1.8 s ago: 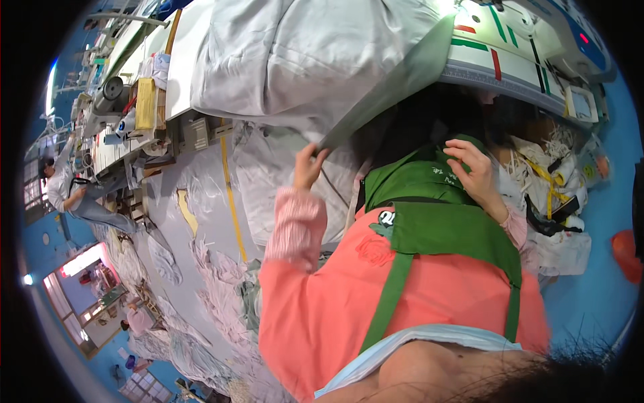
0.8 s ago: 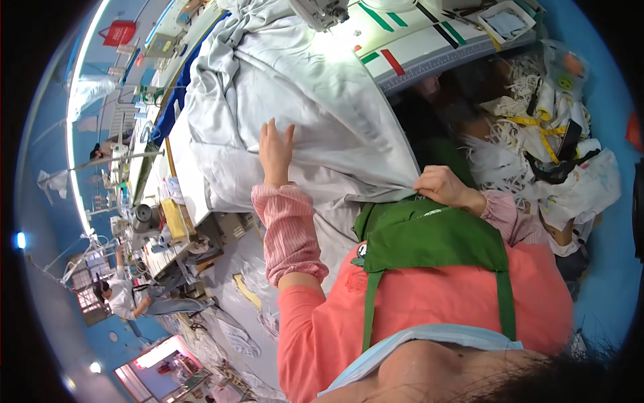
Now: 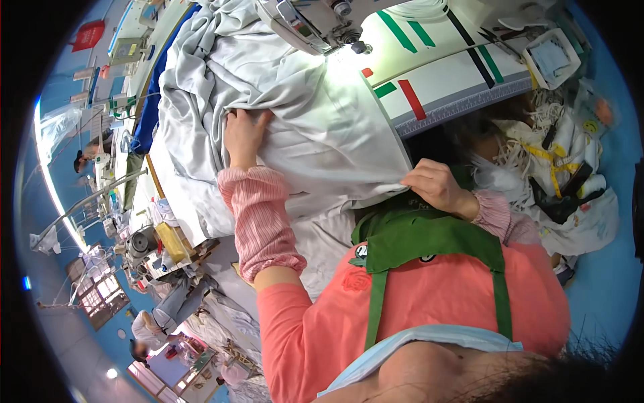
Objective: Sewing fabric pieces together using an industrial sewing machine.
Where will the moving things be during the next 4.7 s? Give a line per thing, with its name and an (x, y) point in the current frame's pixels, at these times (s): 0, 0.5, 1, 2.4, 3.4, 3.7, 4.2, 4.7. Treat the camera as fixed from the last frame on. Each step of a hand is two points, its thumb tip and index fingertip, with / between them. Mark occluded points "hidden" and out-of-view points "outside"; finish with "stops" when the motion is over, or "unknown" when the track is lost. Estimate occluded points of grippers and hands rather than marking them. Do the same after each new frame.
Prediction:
light gray and sage green fabric: (287, 111) (280, 104) (278, 91) (280, 146) (246, 129) (242, 119) (237, 133) (231, 120)
left hand: (271, 112)/(241, 107) (253, 85)/(229, 91) (231, 65)/(218, 67) (294, 209)/(290, 200) (203, 142)/(200, 135) (216, 153)/(213, 145) (219, 145)/(218, 138) (252, 137)/(252, 133)
right hand: (410, 185)/(407, 180) (394, 148)/(388, 144) (371, 101)/(366, 97) (392, 214)/(383, 211) (271, 110)/(264, 104) (242, 132)/(241, 121) (266, 129)/(269, 119) (283, 133)/(281, 122)

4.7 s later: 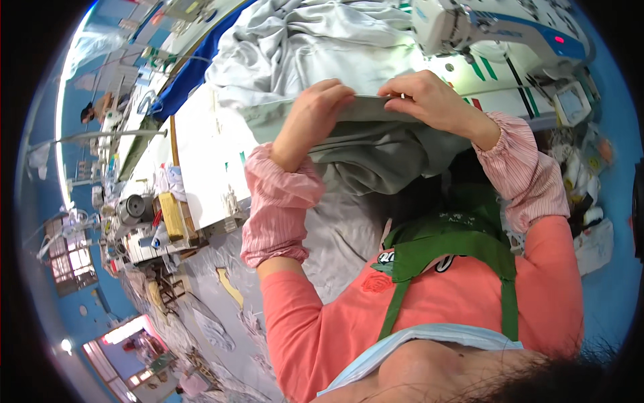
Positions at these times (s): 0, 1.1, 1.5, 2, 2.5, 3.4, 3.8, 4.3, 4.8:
light gray and sage green fabric: (337, 76) (353, 89) (349, 90) (348, 83) (346, 77) (351, 85) (338, 97) (332, 106) (330, 108)
left hand: (351, 100)/(351, 97) (322, 87)/(323, 85) (315, 86)/(316, 84) (333, 106)/(335, 97) (394, 124)/(390, 115) (307, 83)/(314, 81) (293, 107)/(291, 94) (255, 121)/(256, 111) (253, 123)/(253, 119)
right hand: (389, 104)/(387, 95) (391, 108)/(379, 91) (390, 116)/(395, 102) (410, 97)/(408, 88) (412, 109)/(404, 99) (412, 115)/(414, 112) (430, 127)/(435, 125) (421, 121)/(421, 117) (413, 122)/(418, 120)

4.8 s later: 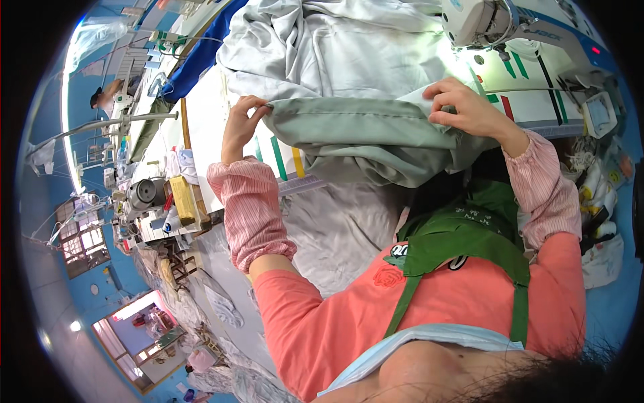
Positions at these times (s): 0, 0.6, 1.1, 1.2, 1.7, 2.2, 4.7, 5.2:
light gray and sage green fabric: (347, 96) (348, 68) (363, 75) (363, 75) (363, 75) (366, 66) (350, 82) (362, 77)
left hand: (266, 109)/(266, 105) (283, 105)/(284, 100) (296, 108)/(298, 103) (294, 107)/(297, 102) (289, 103)/(291, 98) (298, 100)/(298, 96) (252, 85)/(255, 82) (257, 82)/(259, 80)
right hand: (435, 116)/(441, 113) (328, 121)/(323, 105) (307, 120)/(309, 103) (305, 120)/(306, 101) (302, 119)/(309, 106) (317, 104)/(327, 99) (462, 106)/(471, 118) (469, 96)/(469, 106)

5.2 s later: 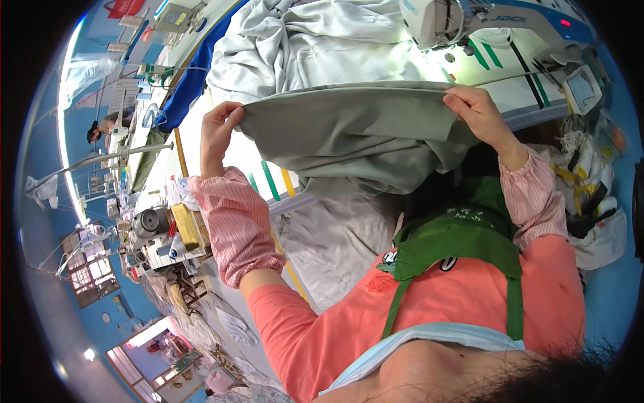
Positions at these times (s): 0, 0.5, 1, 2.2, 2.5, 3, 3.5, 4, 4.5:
light gray and sage green fabric: (337, 96) (342, 92) (329, 101) (334, 89) (331, 89) (334, 93) (346, 87) (348, 87) (335, 93)
left hand: (241, 111)/(243, 109) (233, 122)/(234, 120) (234, 137)/(234, 133) (230, 129)/(232, 128) (230, 131)/(231, 129) (237, 132)/(238, 128) (236, 136)/(236, 133) (236, 133)/(237, 131) (250, 126)/(251, 125)
right hand: (443, 98)/(446, 107) (437, 114)/(436, 108) (389, 119)/(391, 115) (399, 86)/(399, 82) (394, 78)/(395, 74) (442, 107)/(452, 104) (450, 119)/(466, 120) (451, 119)/(466, 122) (409, 105)/(394, 86)

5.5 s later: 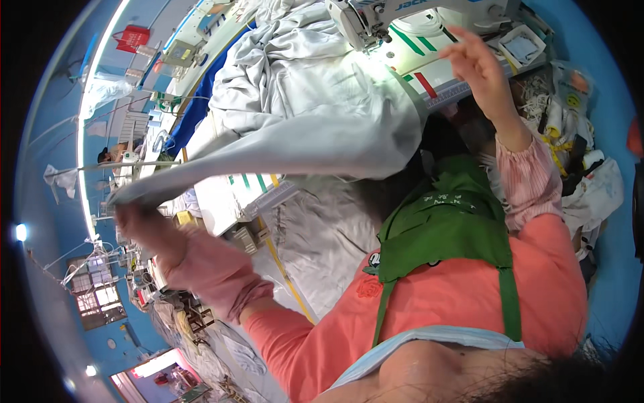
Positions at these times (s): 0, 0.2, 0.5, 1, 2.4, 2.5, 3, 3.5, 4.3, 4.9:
light gray and sage green fabric: (307, 106) (278, 144) (258, 150) (240, 192) (313, 174) (319, 155) (326, 116) (326, 110) (324, 99) (318, 90)
left hand: (130, 189)/(129, 180) (100, 294)/(97, 291) (133, 361)/(121, 361) (138, 357)/(133, 352) (178, 241)/(177, 237) (232, 189)/(228, 183) (324, 135)/(324, 130) (319, 129)/(320, 125) (297, 101)/(297, 95) (286, 84)/(287, 79)
right hand: (453, 61)/(447, 32) (455, 112)/(448, 95) (365, 117)/(367, 100) (266, 181)/(260, 172) (443, 234)/(444, 231) (445, 226)/(445, 224) (450, 221)/(449, 217) (450, 206)/(450, 203) (434, 165)/(432, 158) (421, 130)/(419, 123)

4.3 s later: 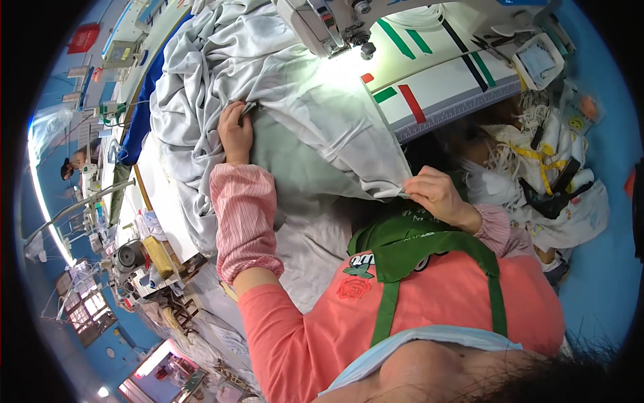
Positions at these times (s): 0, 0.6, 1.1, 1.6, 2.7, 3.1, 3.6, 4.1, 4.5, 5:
light gray and sage green fabric: (277, 116) (268, 103) (263, 97) (240, 120) (300, 317) (301, 287) (273, 124) (264, 111) (255, 97) (252, 84)
left hand: (245, 113)/(244, 105) (231, 89)/(231, 83) (222, 72)/(222, 65) (141, 306)/(136, 300) outside (330, 402)/(333, 401) (278, 167)/(277, 159) (256, 142)/(256, 135) (241, 119)/(240, 110) (228, 94)/(227, 89)
right hand: (411, 196)/(410, 190) (399, 156)/(398, 150) (382, 120)/(380, 115) (373, 108)/(371, 103) (364, 209)/(355, 217) (418, 209)/(420, 213) (420, 194)/(417, 191) (406, 164)/(402, 158) (386, 128)/(382, 123) (361, 84)/(364, 84)

